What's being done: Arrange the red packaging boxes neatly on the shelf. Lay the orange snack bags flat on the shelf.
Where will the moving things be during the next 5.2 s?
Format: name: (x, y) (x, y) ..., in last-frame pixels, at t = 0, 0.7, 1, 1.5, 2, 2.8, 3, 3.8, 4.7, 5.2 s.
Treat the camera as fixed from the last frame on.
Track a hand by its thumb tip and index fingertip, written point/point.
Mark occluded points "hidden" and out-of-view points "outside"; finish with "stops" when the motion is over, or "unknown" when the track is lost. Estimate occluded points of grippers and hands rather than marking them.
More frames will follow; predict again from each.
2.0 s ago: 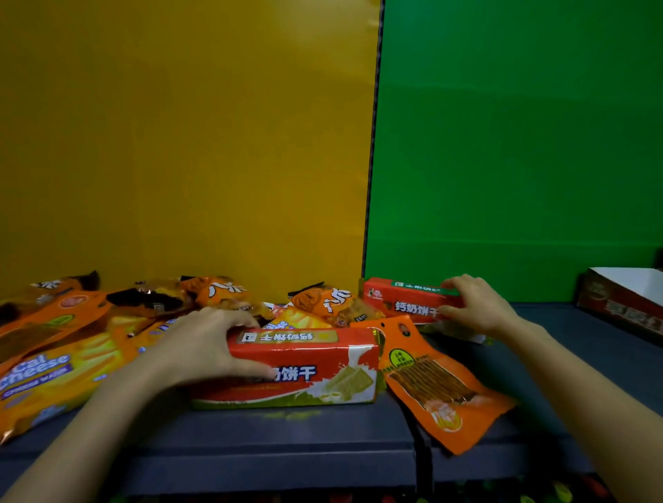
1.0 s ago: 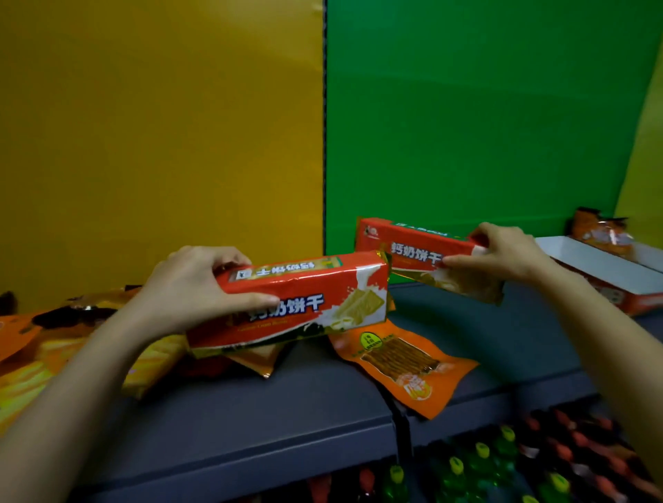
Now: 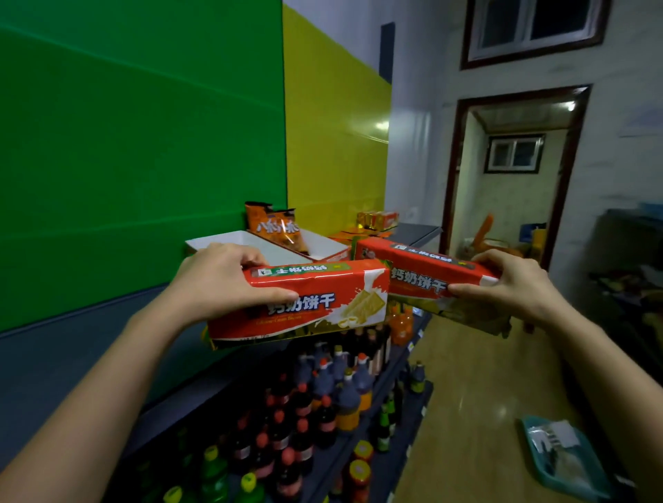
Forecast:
red biscuit box: (300, 302) (439, 244) (448, 227) (454, 217) (433, 211) (414, 209) (423, 203) (425, 203) (425, 203) hidden
red biscuit box: (430, 283) (492, 247) (492, 225) (492, 208) (463, 198) (429, 215) (425, 216) (412, 218) (423, 211) hidden
left hand: (296, 295)/(272, 277) (441, 239)/(419, 235) (452, 224)/(432, 220) (455, 216)/(434, 214) (426, 212)/(409, 210) (401, 216)/(389, 211) (410, 205)/(393, 209) (393, 215)/(386, 221) (415, 217)/(411, 225) (452, 240)/(453, 251)
right hand: (451, 289)/(463, 262) (503, 246)/(513, 235) (503, 224)/(509, 216) (501, 208)/(506, 201) (472, 199)/(471, 194) (436, 214)/(428, 210) (432, 215)/(420, 213) (416, 218)/(404, 214) (419, 208)/(413, 208) (436, 231)/(430, 229)

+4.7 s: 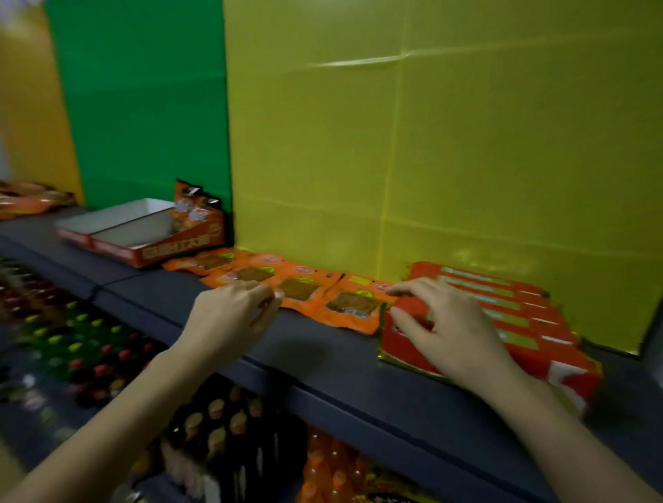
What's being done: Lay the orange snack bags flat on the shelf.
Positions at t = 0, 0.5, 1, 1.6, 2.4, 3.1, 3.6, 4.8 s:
flat orange snack pouch: hidden (12, 210) (12, 210) (12, 210) (12, 210) (10, 213) outside outside
left hand: (277, 299)/(263, 312) outside outside outside outside outside outside outside
right hand: (388, 306)/(381, 291) (71, 307)/(74, 289) outside outside outside outside/(19, 214) outside outside

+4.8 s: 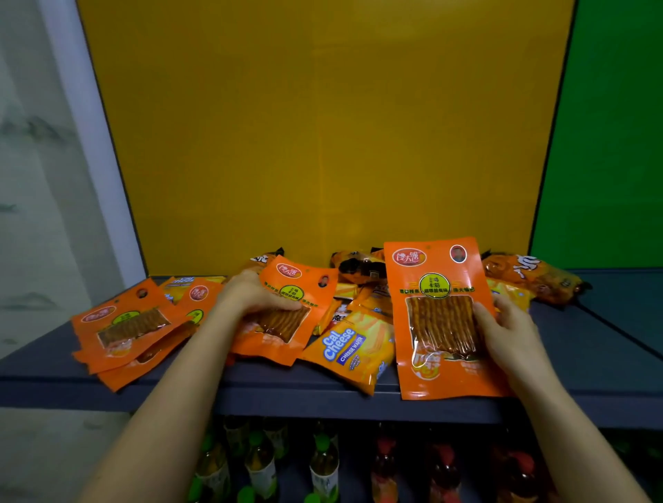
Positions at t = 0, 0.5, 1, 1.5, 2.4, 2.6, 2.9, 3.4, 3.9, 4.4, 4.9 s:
flat orange snack pouch: (443, 319) (454, 308) outside hidden hidden hidden hidden outside outside outside outside
flat orange snack pouch: (282, 311) (264, 280) (531, 271) outside outside outside outside outside outside outside outside
left hand: (302, 303)/(263, 290) (268, 266)/(265, 261) (524, 254)/(524, 248) outside outside outside outside outside outside outside outside
right hand: (472, 298)/(469, 292) (487, 290)/(479, 291) outside unknown

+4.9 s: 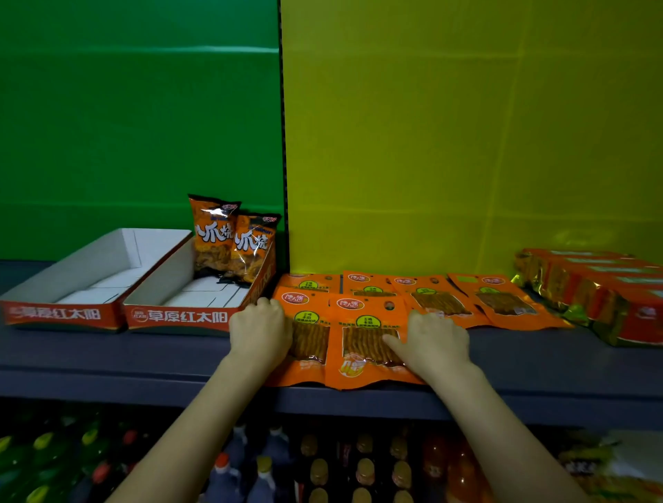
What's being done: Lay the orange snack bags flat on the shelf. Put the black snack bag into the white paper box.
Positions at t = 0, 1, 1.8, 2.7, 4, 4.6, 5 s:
flat orange snack pouch: (373, 343) hidden hidden hidden hidden hidden (320, 332)
flat orange snack pouch: (302, 342) hidden hidden hidden hidden hidden (264, 338)
left hand: (290, 307)/(276, 306) outside outside outside outside outside outside
right hand: (384, 326)/(412, 318) outside outside outside outside outside outside

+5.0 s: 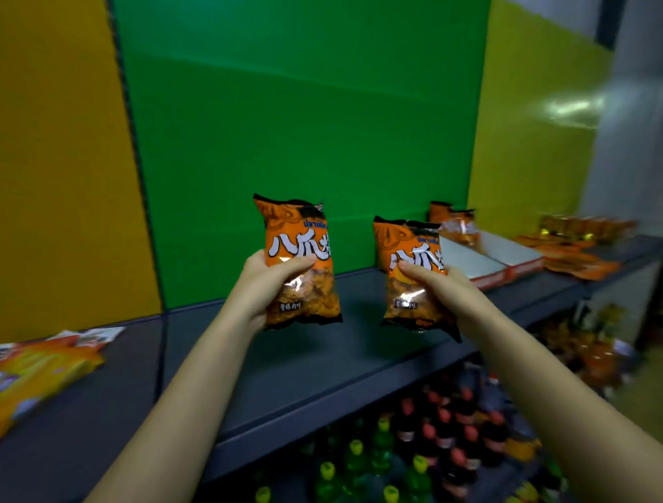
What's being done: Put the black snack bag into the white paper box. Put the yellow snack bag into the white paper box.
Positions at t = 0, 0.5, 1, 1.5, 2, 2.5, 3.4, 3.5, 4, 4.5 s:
black and orange snack bag: (298, 261) (510, 254) (521, 210) (493, 213) (468, 230) (461, 237) stops
black and orange snack bag: (414, 276) (619, 275) (594, 224) (540, 203) (495, 211) (485, 227) (486, 235) stops
left hand: (316, 259)/(307, 248) (530, 250)/(511, 241) (534, 208)/(520, 199) (501, 210)/(492, 203) (476, 231)/(465, 221) (472, 237)/(453, 224) (461, 222)/(441, 217) (456, 221)/(443, 219) (435, 289)/(418, 290) (327, 476)/outside
right hand: (396, 265)/(399, 262) (600, 263)/(608, 265) (579, 218)/(577, 217) (531, 200)/(537, 198) (491, 210)/(482, 206) (483, 231)/(473, 221) (497, 205)/(493, 188) (494, 210)/(484, 200) (462, 273)/(440, 267) (352, 374)/(321, 364)

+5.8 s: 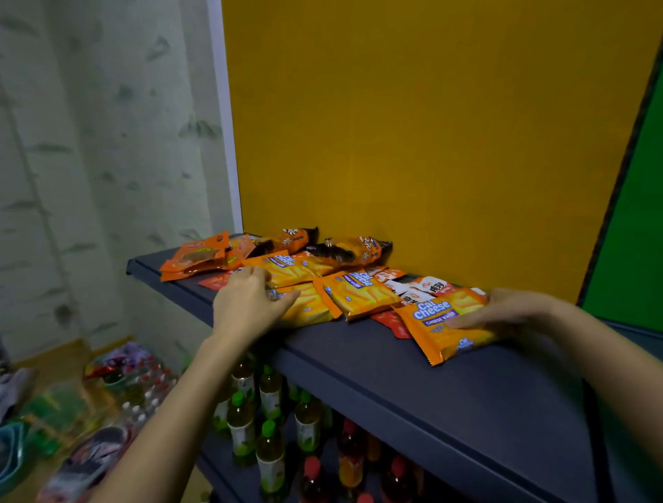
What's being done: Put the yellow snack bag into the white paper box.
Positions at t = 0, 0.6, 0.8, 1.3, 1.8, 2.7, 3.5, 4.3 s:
yellow Cal Cheese wafer pack: (295, 305) (289, 308) (295, 304) (312, 290) (642, 370) hidden hidden outside
yellow Cal Cheese wafer pack: (451, 324) (450, 315) (450, 312) (508, 338) outside hidden hidden hidden
left hand: (298, 287)/(270, 276) (281, 314)/(267, 295) (290, 315)/(274, 274) (301, 271)/(303, 264) (613, 324)/(614, 321) unknown

